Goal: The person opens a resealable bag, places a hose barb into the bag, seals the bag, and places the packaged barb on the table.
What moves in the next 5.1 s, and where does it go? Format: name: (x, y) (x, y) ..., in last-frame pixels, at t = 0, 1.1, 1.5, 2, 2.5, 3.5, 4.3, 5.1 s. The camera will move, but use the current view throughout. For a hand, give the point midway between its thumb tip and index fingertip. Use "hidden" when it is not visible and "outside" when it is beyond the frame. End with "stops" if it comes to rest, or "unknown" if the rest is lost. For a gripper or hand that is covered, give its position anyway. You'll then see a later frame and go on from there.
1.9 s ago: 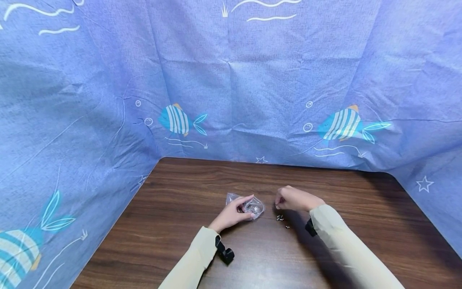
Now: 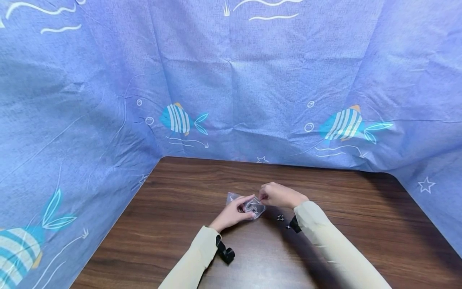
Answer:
small metal hose barb: (282, 215) (282, 215) (282, 215) (280, 215) (280, 215) (281, 215) (272, 203) (260, 200)
right hand: (261, 204) (278, 213) (281, 217) (283, 218) (284, 219) (285, 217) (274, 206) (263, 204)

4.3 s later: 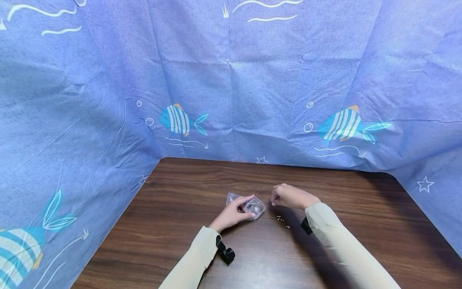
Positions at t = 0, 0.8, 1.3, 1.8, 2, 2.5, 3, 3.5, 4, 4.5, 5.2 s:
small metal hose barb: (272, 203) (260, 200) hidden hidden hidden hidden hidden hidden hidden hidden hidden
small metal hose barb: (279, 216) (279, 216) (279, 216) (279, 216) (279, 216) (279, 216) (278, 215) (279, 216) (278, 215) (275, 210) (265, 203)
right hand: (274, 206) (263, 204) (262, 204) (271, 209) (274, 211) (280, 217) (281, 217) (282, 217) (281, 217) (277, 211) (267, 205)

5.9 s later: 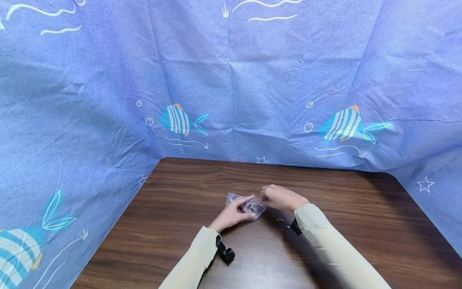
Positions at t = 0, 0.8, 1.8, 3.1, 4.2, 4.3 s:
small metal hose barb: (282, 221) (282, 221) (281, 220) (278, 214) (260, 200) hidden
right hand: (263, 206) (266, 208) (283, 222) (280, 216) (261, 204) (260, 204)

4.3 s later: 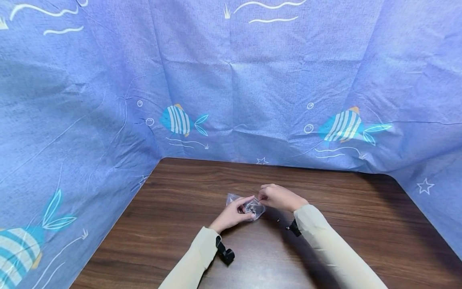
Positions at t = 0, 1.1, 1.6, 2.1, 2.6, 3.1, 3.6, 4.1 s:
small metal hose barb: (278, 221) (278, 221) (278, 221) (278, 220) (278, 221) (277, 218) (270, 213) (264, 207)
right hand: (260, 205) (271, 211) (278, 219) (280, 223) (280, 222) (279, 220) (272, 215) (267, 210)

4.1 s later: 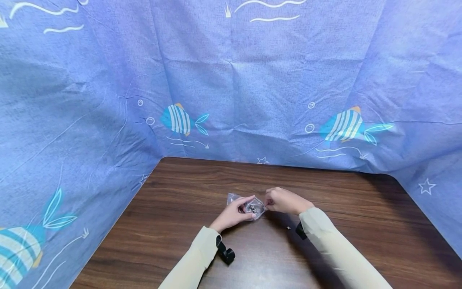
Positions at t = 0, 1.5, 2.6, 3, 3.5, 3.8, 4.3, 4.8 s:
small metal hose barb: (288, 227) (288, 227) (288, 229) (288, 228) (287, 227) (287, 225) (282, 219) (274, 211)
right hand: (267, 210) (275, 215) (291, 231) (290, 230) (290, 228) (288, 227) (284, 220) (277, 212)

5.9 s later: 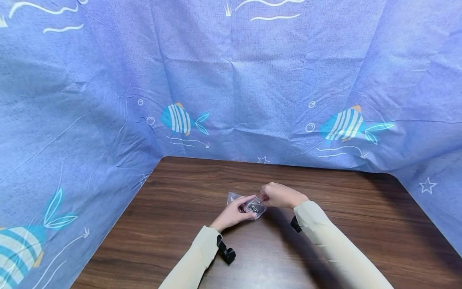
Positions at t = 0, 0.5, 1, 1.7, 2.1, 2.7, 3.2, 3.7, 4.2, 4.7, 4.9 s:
clear resealable plastic bag: (249, 206) (249, 206) (249, 206) (250, 207) (250, 208) (249, 211) (249, 214) (258, 212) (265, 206) (270, 198) (270, 199)
left hand: (256, 207) (256, 207) (256, 207) (252, 196) (255, 198) (255, 202) (255, 198) (256, 195) (257, 190) stops
right hand: (263, 205) (262, 206) (260, 206) (264, 204) (263, 218) (260, 225) (266, 216) (279, 204) (284, 196) (287, 187) (286, 187)

